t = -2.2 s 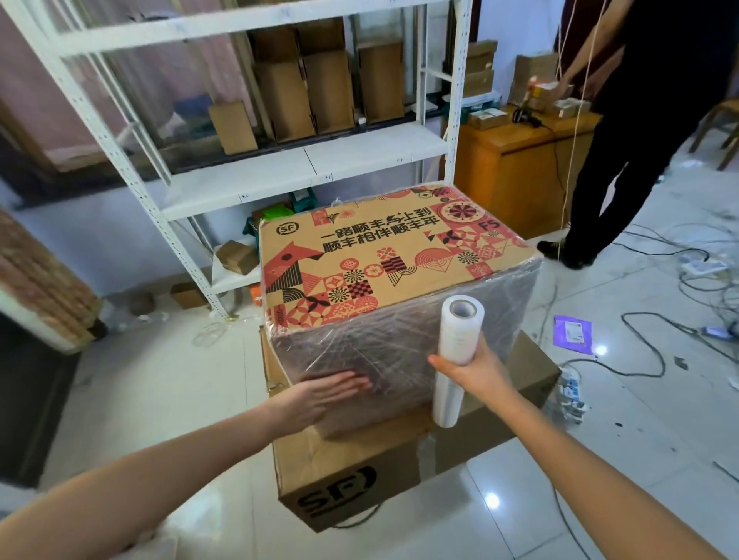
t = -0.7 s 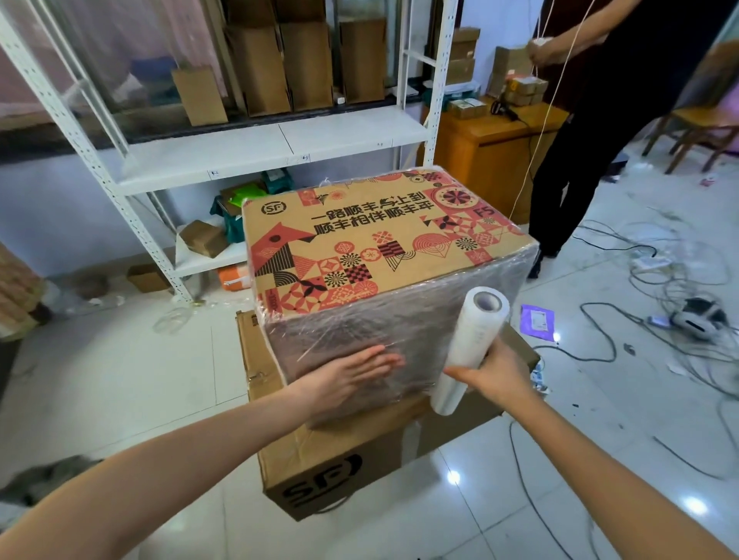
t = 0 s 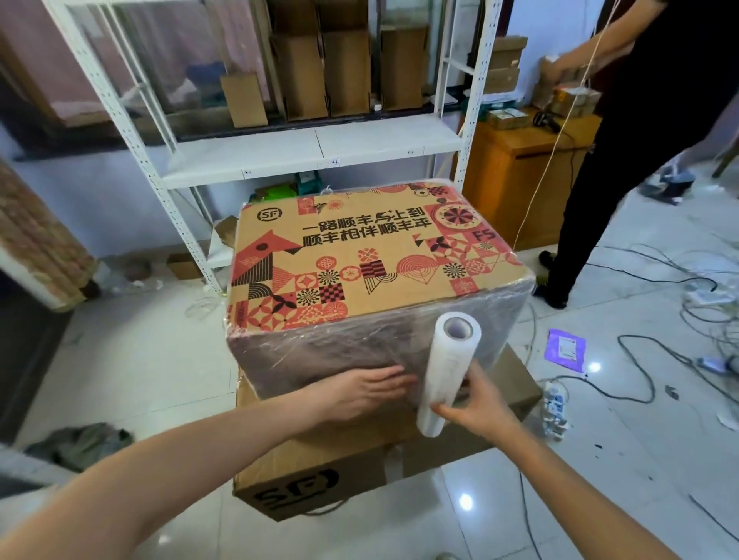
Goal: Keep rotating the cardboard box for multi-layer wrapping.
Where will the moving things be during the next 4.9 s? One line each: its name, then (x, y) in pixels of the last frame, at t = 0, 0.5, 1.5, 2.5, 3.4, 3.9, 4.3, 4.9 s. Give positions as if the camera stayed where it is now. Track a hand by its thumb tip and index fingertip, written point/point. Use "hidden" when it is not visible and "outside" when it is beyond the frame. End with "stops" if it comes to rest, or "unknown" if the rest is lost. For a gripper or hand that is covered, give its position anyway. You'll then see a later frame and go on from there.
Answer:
roll of clear stretch film: (446, 374) (447, 367) (468, 356) (468, 361) (468, 359) (499, 351) (498, 344) (516, 340)
left hand: (359, 389)/(393, 384) (366, 392)/(400, 378) (378, 388)/(411, 382) (408, 338)/(443, 301) (391, 387)/(432, 391) (383, 383)/(418, 379) (395, 391)/(411, 384) (427, 393)/(454, 380)
right hand: (428, 405)/(444, 356) (425, 399)/(442, 348) (451, 381)/(473, 345) (446, 389)/(469, 352) (446, 397)/(461, 357) (470, 377)/(496, 347) (468, 376)/(494, 342) (490, 367)/(510, 330)

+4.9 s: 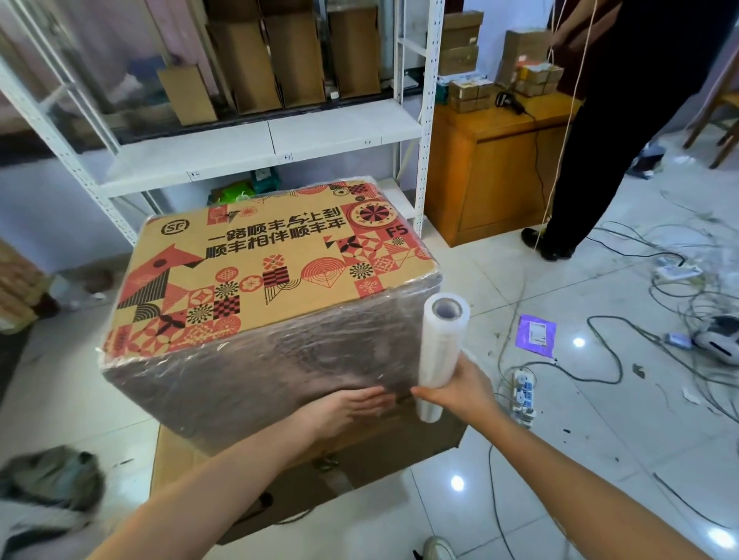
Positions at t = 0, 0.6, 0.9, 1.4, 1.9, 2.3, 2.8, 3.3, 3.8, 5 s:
roll of clear stretch film: (439, 354) (443, 346) (441, 348) (449, 356) (458, 338) (457, 327) (458, 329) (448, 314) (449, 314) (455, 322)
left hand: (356, 413)/(384, 396) (338, 404)/(382, 399) (343, 405)/(379, 393) (335, 411)/(374, 397) (331, 400)/(369, 392) (341, 404)/(377, 391) (378, 399)/(414, 392) (397, 404)/(425, 395) (408, 392)/(439, 375) (402, 299)/(389, 260)
right hand: (409, 387)/(436, 342) (415, 379)/(433, 336) (422, 394)/(433, 335) (432, 393)/(441, 352) (434, 371)/(456, 328) (432, 362)/(448, 324) (444, 367)/(437, 337) (435, 350)/(428, 323) (451, 348)/(434, 329) (457, 358)/(446, 348)

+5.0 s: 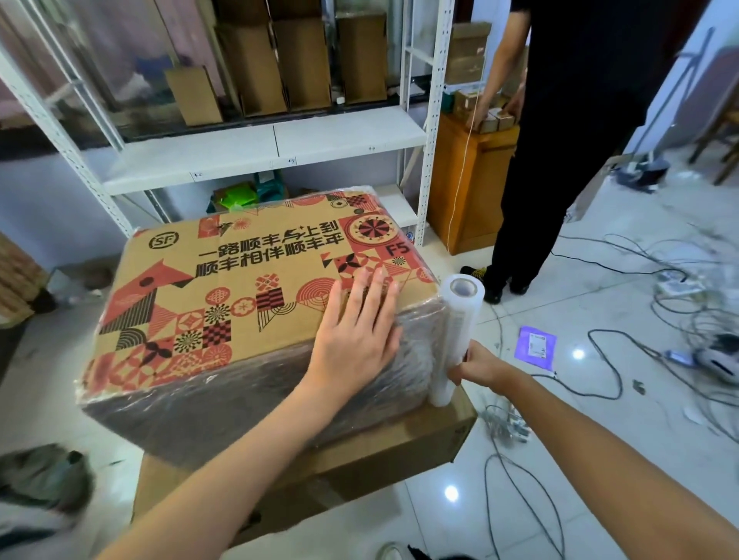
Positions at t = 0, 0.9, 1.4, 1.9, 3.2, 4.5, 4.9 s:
roll of clear stretch film: (454, 338) (446, 335) (446, 337) (443, 339) (431, 317) (410, 294) (412, 288)
left hand: (399, 315)/(388, 275) (273, 330)/(249, 319) (436, 320)/(371, 327) (440, 303)/(409, 284) (440, 287)/(407, 291) (433, 296)/(405, 297) (441, 291)/(401, 285)
right hand: (455, 375)/(444, 365) (453, 373)/(431, 340) (449, 365)/(429, 325) (451, 369)/(425, 336) (439, 333)/(421, 313) (431, 321)/(394, 298) (431, 312)/(404, 299)

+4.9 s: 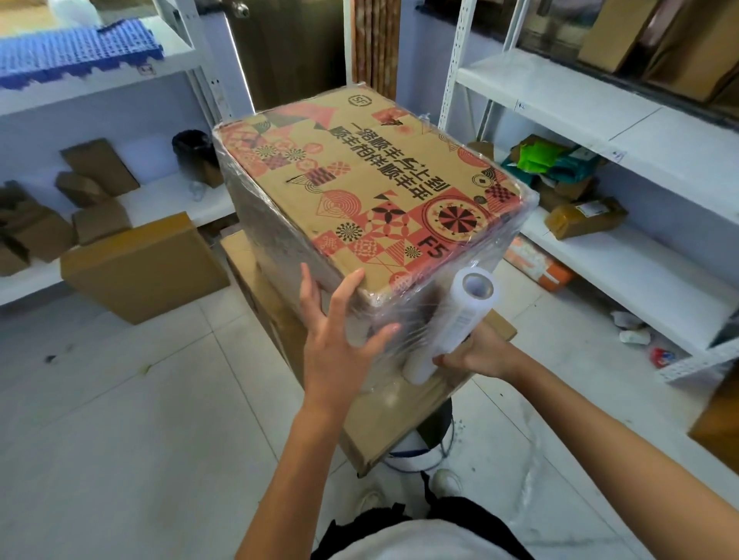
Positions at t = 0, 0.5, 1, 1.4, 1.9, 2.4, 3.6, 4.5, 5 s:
roll of clear stretch film: (451, 324) (446, 309) (431, 315) (431, 335) (454, 326) (462, 285) (474, 284) (478, 280) (471, 287)
left hand: (401, 328)/(366, 272) (379, 324)/(351, 276) (363, 313)/(322, 261) (383, 305)/(322, 267) (366, 311)/(311, 278) (355, 309)/(304, 279) (405, 312)/(389, 300) (373, 366)/(419, 342) (394, 349)/(430, 338)
right hand: (433, 360)/(435, 323) (421, 341)/(441, 307) (432, 354)/(423, 312) (433, 376)/(417, 326) (459, 364)/(440, 325) (444, 319)/(457, 285) (461, 313)/(464, 269) (463, 306)/(467, 269) (462, 314)/(461, 281)

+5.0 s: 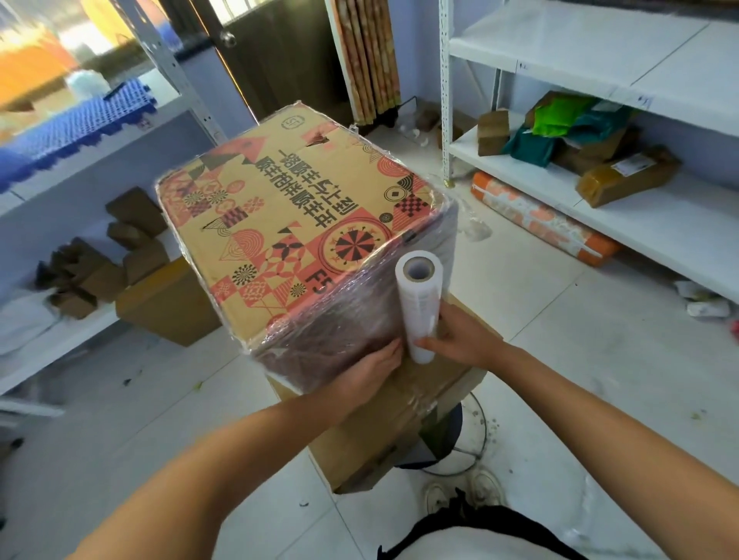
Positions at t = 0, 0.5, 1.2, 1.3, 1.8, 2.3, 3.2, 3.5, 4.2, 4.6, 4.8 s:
roll of clear stretch film: (420, 306) (426, 302) (423, 302) (422, 302) (426, 302) (425, 306) (450, 287) (457, 286) (477, 285) (474, 259) (471, 249)
left hand: (359, 373)/(398, 357) (348, 374)/(395, 346) (323, 359)/(356, 324) (320, 358)/(348, 325) (355, 365)/(392, 337) (344, 363)/(376, 327) (364, 341)/(402, 308) (370, 331)/(394, 302) (362, 331)/(396, 298) (357, 337)/(387, 302) (356, 336)/(387, 303)
right hand: (409, 337)/(413, 299) (416, 336)/(418, 295) (412, 333)/(414, 296) (412, 334)/(413, 295) (413, 336)/(417, 292) (420, 346)/(411, 305) (445, 317)/(441, 280) (452, 317)/(445, 283) (476, 320)/(457, 291) (458, 286)/(458, 261) (454, 279)/(453, 249)

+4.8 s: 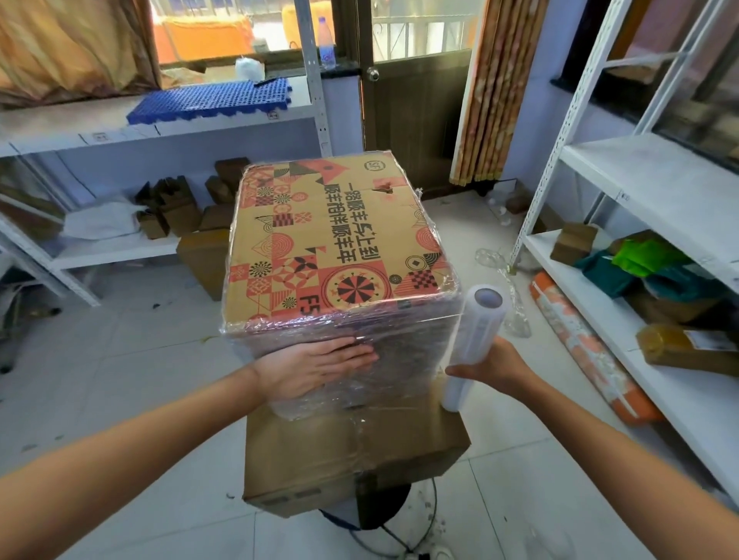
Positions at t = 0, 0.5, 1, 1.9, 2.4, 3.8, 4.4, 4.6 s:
roll of clear stretch film: (471, 346) (471, 340) (472, 339) (471, 337) (484, 328) (469, 323) (469, 324) (471, 329)
left hand: (329, 371)/(369, 356) (332, 381)/(375, 369) (370, 407)/(423, 397) (394, 365)/(440, 365) (407, 360)/(452, 340) (394, 356)/(439, 348) (430, 382)/(442, 358) (437, 372)/(442, 344)
right hand: (442, 366)/(456, 338) (448, 366)/(450, 339) (453, 369)/(456, 336) (474, 366)/(451, 332) (474, 349)/(465, 327) (475, 349)/(463, 333) (477, 356)/(452, 328) (487, 355)/(457, 332)

